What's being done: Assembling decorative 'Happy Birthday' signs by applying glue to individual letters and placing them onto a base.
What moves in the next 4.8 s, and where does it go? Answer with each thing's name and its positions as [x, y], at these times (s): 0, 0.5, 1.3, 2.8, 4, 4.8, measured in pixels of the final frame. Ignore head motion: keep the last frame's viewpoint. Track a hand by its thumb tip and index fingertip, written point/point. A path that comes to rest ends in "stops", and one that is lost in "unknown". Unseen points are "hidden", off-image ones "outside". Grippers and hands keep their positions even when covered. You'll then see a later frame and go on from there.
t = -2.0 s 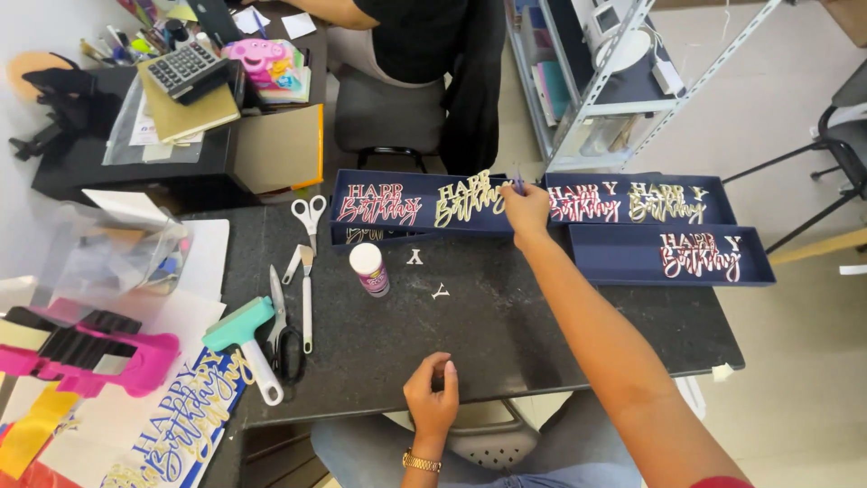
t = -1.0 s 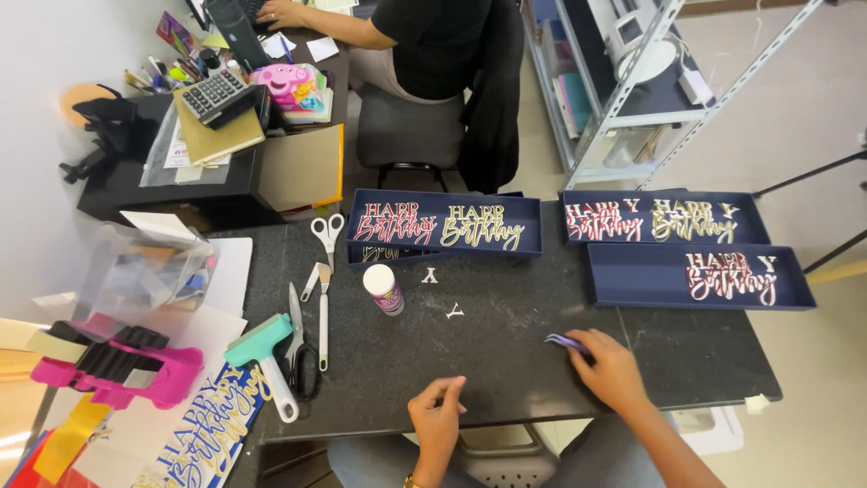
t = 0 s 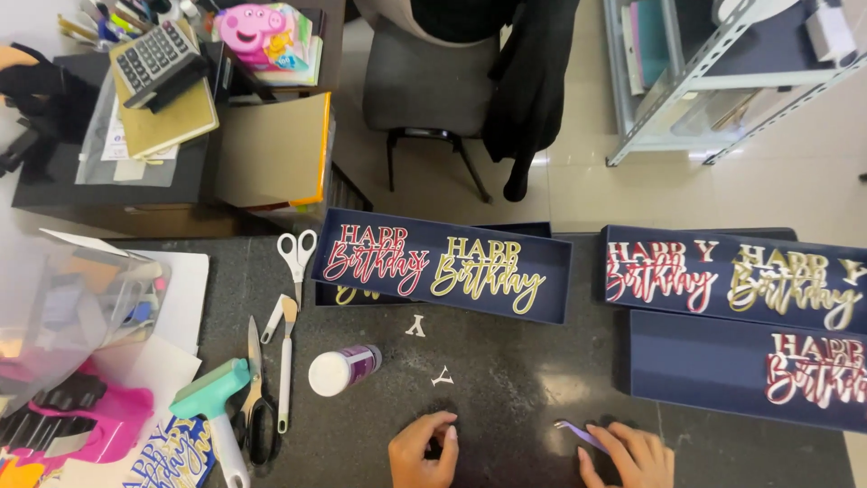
gold Happy Birthday sign: [486, 272] [486, 272] [486, 272] [483, 264] outside outside
purple tweezers: [584, 435] [586, 437] [589, 434] [570, 469] stops
left hand: [449, 426]/[455, 420] [450, 424]/[455, 417] [426, 414]/[434, 404] [445, 433]/[448, 416] outside outside
right hand: [584, 446]/[591, 426] [586, 448]/[594, 430] [593, 439]/[594, 427] [490, 278]/[522, 239] outside outside

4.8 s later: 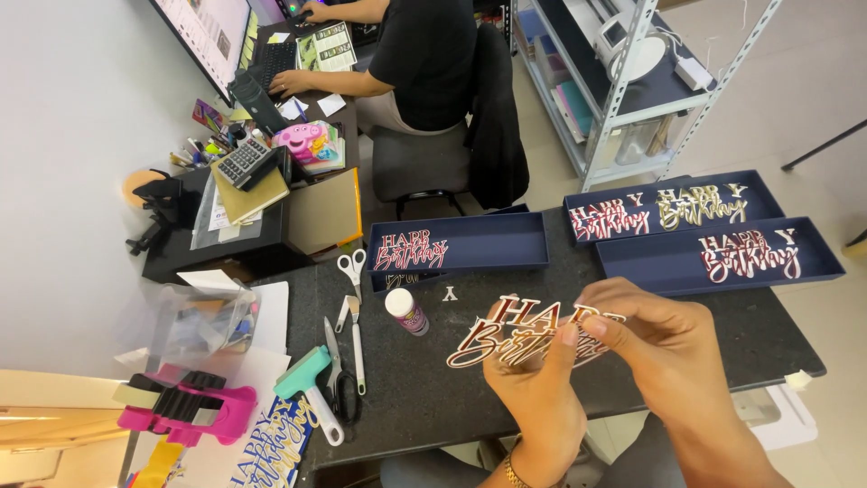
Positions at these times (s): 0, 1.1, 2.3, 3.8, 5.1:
gold Happy Birthday sign: [535, 335] [517, 318] [476, 247] [489, 245] [489, 245]
white letter Y: [450, 293] [450, 293] [450, 293] [526, 342] [539, 373]
left hand: [566, 328]/[515, 300] [526, 317]/[512, 310] outside [524, 359]/[515, 351] [540, 423]/[505, 371]
right hand: [586, 322]/[585, 326] [569, 316]/[569, 317] [494, 243]/[495, 239] [532, 344]/[535, 332] [556, 384]/[557, 383]

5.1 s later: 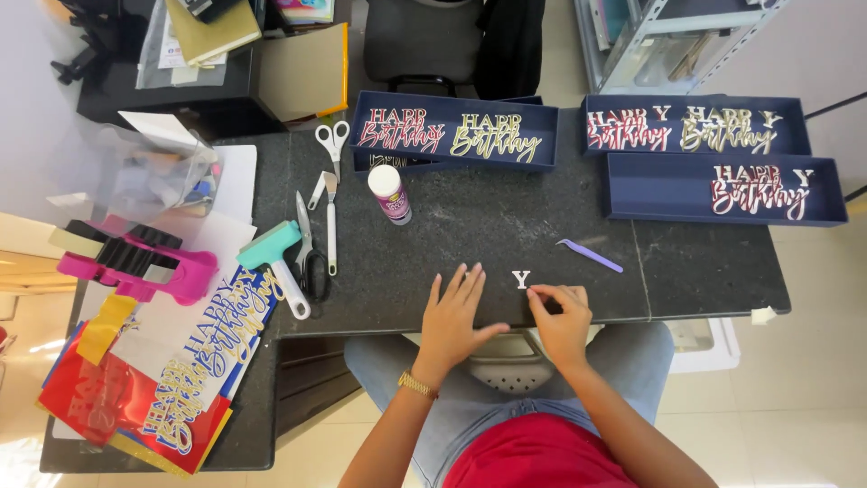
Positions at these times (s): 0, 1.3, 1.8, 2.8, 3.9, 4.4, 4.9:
purple tweezers: [591, 255] [605, 302] [601, 304] [571, 294] [430, 238] [431, 251] [556, 367]
purple glue bottle: [390, 194] [390, 194] [390, 194] [390, 194] [416, 188] [499, 179] [756, 359]
gold letter Y with white back: hidden [574, 284] [580, 284] [551, 265] [389, 211] [397, 213] [555, 297]
left hand: [510, 327]/[484, 275] [563, 282]/[560, 275] [569, 287]/[566, 280] [578, 298]/[586, 290] [406, 222]/[416, 218] [418, 228]/[424, 226] [558, 326]/[557, 350]
right hand: [532, 294]/[534, 293] [598, 309]/[605, 297] [595, 317]/[600, 305] [584, 296]/[581, 308] [403, 208]/[414, 180] [464, 188]/[485, 167] [718, 376]/[770, 313]

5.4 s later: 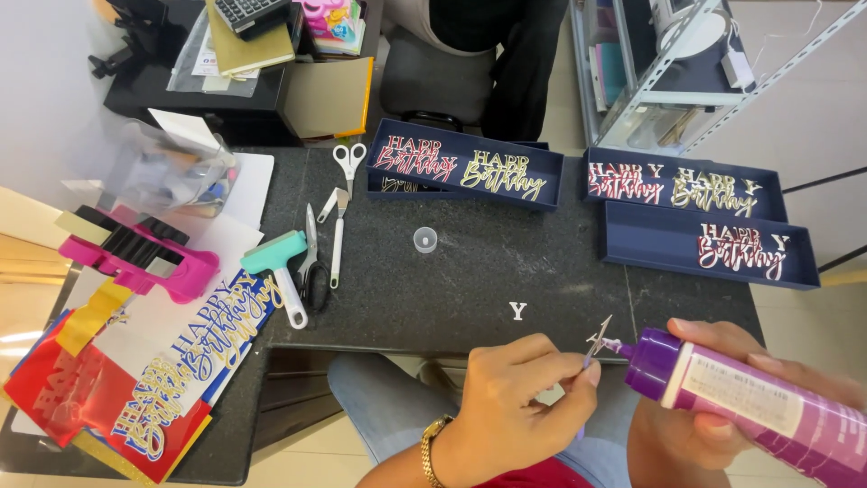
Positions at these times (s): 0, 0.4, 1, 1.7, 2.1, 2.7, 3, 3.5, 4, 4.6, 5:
purple tweezers: [585, 386] [583, 379] [581, 374] [582, 375] [584, 377] [586, 379] [587, 379] [579, 376] [578, 377] [575, 375] [403, 364]
purple glue bottle: [752, 401] [744, 393] [737, 391] [744, 388] [746, 403] [746, 418] [737, 417] [737, 421] [727, 422] [719, 423] [582, 252]
gold letter Y with white back: [599, 333] [598, 335] [596, 333] [597, 339] [600, 341] [602, 341] [603, 344] [593, 338] [593, 341] [589, 341] [370, 303]
left hand: [587, 367]/[586, 382] [584, 367]/[585, 381] [581, 365]/[582, 382] [583, 369]/[580, 388] [584, 371]/[585, 387] [585, 372]/[583, 391] [587, 374]/[585, 391] [579, 370]/[577, 390] [579, 371]/[578, 387] [573, 371]/[573, 388] [389, 329]/[395, 354]
right hand: [712, 413]/[750, 368] [701, 404]/[749, 365] [701, 394]/[744, 370] [714, 399]/[749, 371] [725, 421]/[771, 385] [722, 444]/[764, 401] [712, 438]/[761, 401] [710, 434]/[764, 404] [696, 435]/[752, 395] [702, 462]/[736, 383] [546, 255]/[595, 238]

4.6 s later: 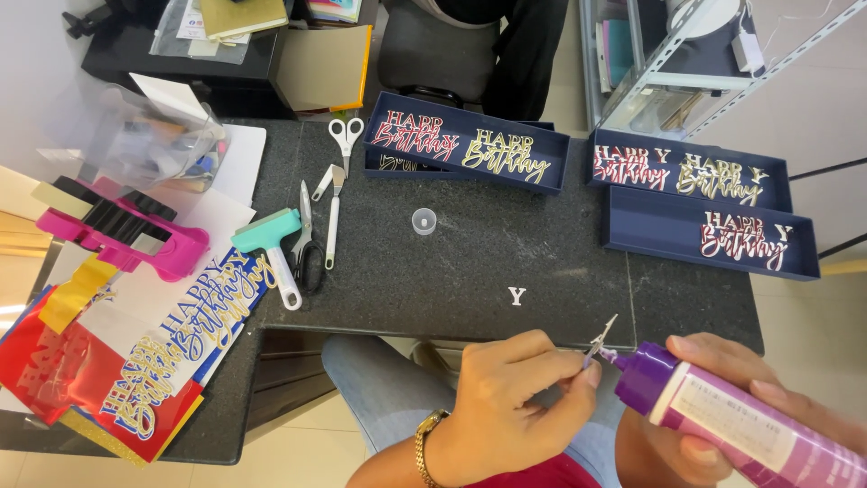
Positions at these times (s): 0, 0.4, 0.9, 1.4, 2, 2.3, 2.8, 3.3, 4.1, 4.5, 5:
purple tweezers: [587, 369] [406, 353] [337, 365] [339, 343] [413, 356] [497, 384] [545, 350] [533, 337] stops
purple glue bottle: [738, 423] [592, 237] [447, 191] [430, 203] [383, 206] stops
gold letter Y with white back: [603, 333] [373, 287] [304, 308] [317, 292] [355, 308] [467, 323] [529, 307] [516, 299] stops
left hand: [585, 364]/[584, 382] [391, 316]/[397, 342] [317, 331]/[327, 355] [324, 314]/[334, 328] [383, 325]/[396, 335] [486, 350]/[477, 359] [491, 311]/[494, 304] [511, 304]/[503, 280] [514, 302]/[510, 277] [514, 302]/[514, 282] [515, 301]/[519, 290]
right hand: [711, 458]/[755, 380] [552, 241]/[604, 224] [424, 202]/[452, 179] [408, 224]/[435, 184] [447, 305]/[437, 320] [492, 370]/[477, 377] [543, 346]/[542, 342] [533, 333]/[530, 332] stops

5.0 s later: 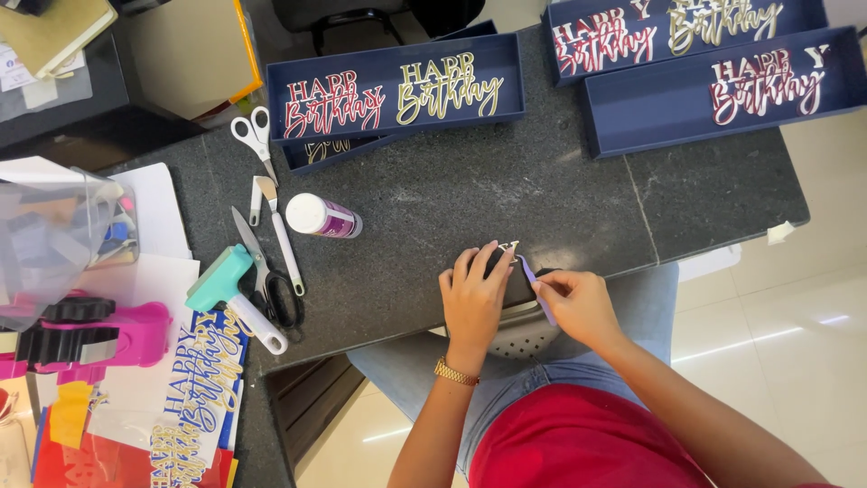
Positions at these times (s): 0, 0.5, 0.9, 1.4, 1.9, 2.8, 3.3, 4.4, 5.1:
purple tweezers: [538, 289] [537, 288] [541, 291] [554, 291] [534, 301] [509, 258] [503, 256] [507, 234] [570, 224]
white letter Y: [509, 251] [509, 251] [509, 251] [509, 251] [509, 251] [509, 251] [509, 251] hidden [531, 241]
gold letter Y with white back: [511, 252] [510, 251] [509, 251] [509, 250] [509, 250] [509, 250] [509, 250] hidden [531, 242]
left hand: [511, 264]/[511, 251] [511, 265]/[511, 252] [509, 265]/[510, 252] [511, 268]/[499, 243] [514, 274]/[499, 251] [506, 264]/[497, 248] [503, 263]/[497, 248] [508, 258]/[502, 244] [540, 257]/[529, 230]
right hand: [541, 289]/[534, 287] [539, 289]/[533, 288] [541, 289]/[538, 286] [550, 291]/[549, 287] [535, 310]/[535, 310] [519, 258]/[515, 246] [517, 259]/[515, 252] [511, 244]/[513, 244] [541, 241]/[538, 246]

